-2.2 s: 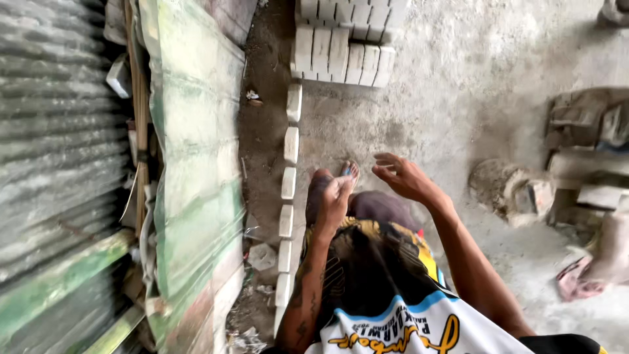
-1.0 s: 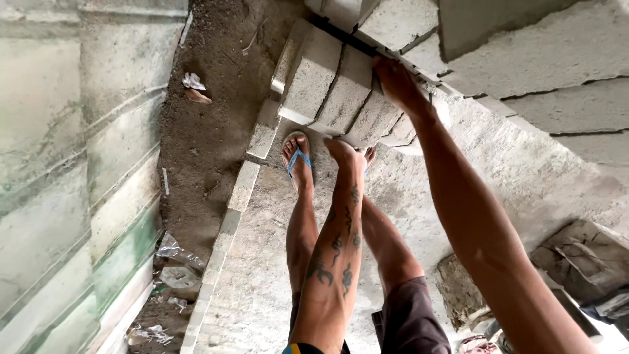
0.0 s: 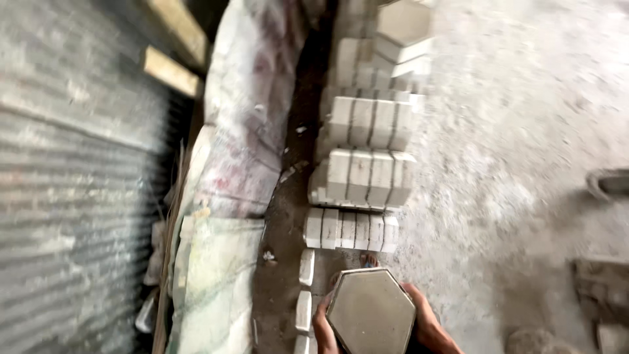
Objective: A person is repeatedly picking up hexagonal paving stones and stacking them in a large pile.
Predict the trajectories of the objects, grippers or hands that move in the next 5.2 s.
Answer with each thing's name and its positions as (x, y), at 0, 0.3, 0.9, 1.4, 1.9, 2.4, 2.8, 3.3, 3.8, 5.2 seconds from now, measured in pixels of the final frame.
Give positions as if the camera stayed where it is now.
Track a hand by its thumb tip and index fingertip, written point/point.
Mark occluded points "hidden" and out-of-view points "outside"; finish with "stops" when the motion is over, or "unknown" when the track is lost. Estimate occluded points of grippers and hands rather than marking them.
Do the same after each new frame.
small stack of gray hexagonal pavers: (371, 311) (383, 342) outside outside outside outside outside hidden hidden hidden
left hand: (328, 292)/(340, 289) (340, 301)/(354, 297) outside outside outside outside outside unknown
right hand: (403, 280)/(397, 301) (424, 325)/(409, 334) outside outside outside outside outside unknown

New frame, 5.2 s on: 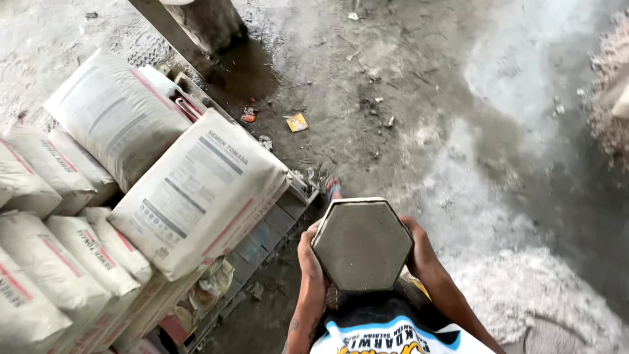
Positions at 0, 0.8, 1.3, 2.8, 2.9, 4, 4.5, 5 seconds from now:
small stack of gray hexagonal pavers: (362, 244) outside outside outside outside outside outside outside
left hand: (313, 224)/(332, 217) outside outside outside outside outside outside outside
right hand: (399, 212)/(388, 223) outside outside outside outside outside outside outside

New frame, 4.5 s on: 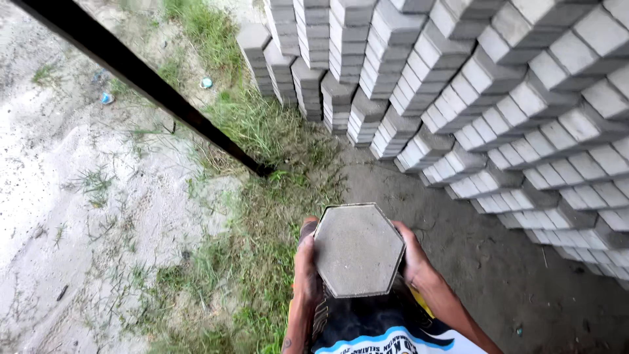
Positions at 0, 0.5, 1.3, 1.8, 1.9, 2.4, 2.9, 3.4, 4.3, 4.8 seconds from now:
small stack of gray hexagonal pavers: (358, 250) (334, 145) outside outside outside outside outside outside outside outside
left hand: (306, 239)/(323, 232) (290, 65)/(299, 67) outside outside outside outside outside outside outside (383, 97)/(418, 91)
right hand: (393, 220)/(376, 227) (369, 64)/(349, 80) outside outside outside outside outside outside outside (432, 80)/(415, 80)

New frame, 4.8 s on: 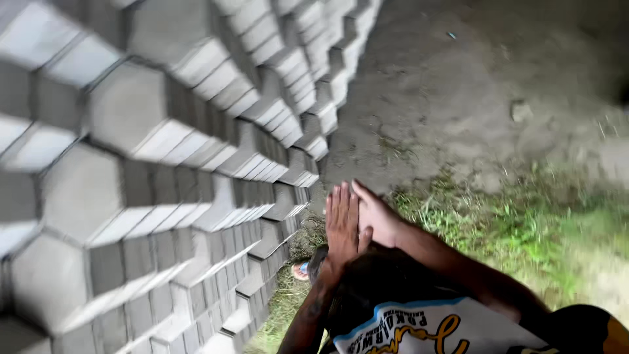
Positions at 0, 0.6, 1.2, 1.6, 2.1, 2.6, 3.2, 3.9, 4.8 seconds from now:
left hand: (372, 228)/(355, 191) (575, 135)/(557, 152) outside outside outside outside outside outside outside
right hand: (347, 179)/(327, 190) outside/(590, 151) outside outside outside outside outside outside outside

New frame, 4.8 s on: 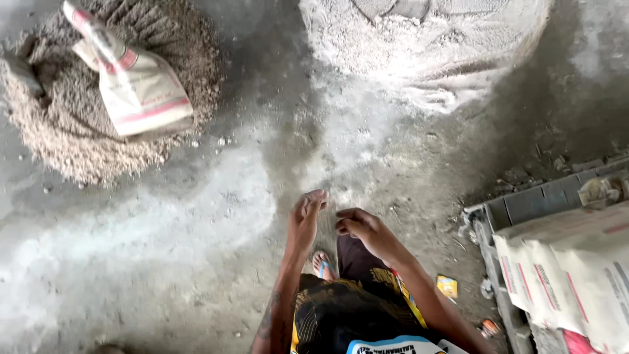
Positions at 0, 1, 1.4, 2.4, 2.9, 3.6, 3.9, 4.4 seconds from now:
left hand: (318, 195)/(324, 190) outside outside outside outside outside outside outside
right hand: (344, 223)/(335, 218) outside outside outside outside outside outside outside

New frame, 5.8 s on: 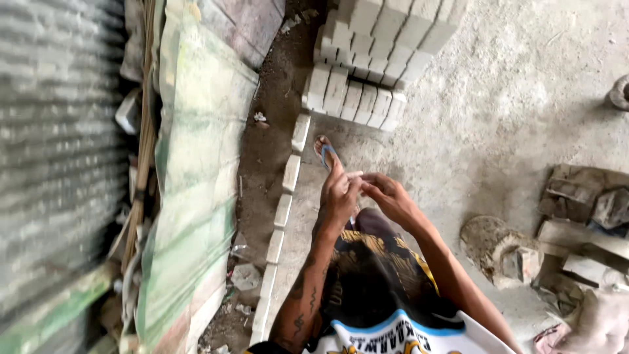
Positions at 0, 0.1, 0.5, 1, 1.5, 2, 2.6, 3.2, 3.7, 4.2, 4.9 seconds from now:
small stack of gray hexagonal pavers: (339, 95) (339, 95) (339, 95) (344, 86) (354, 109) (359, 127) (411, 216) outside outside outside outside
left hand: (360, 184)/(349, 166) (357, 151)/(357, 153) (328, 117)/(332, 119) (330, 111)/(336, 118) (324, 135)/(327, 143) (320, 95)/(340, 97) (426, 157)/(422, 172) outside outside outside outside
right hand: (359, 189)/(355, 182) (354, 161)/(352, 159) (334, 95)/(342, 100) (330, 83)/(355, 95) (352, 109)/(377, 106) (388, 112)/(384, 105) (455, 233)/(431, 219) outside outside outside outside

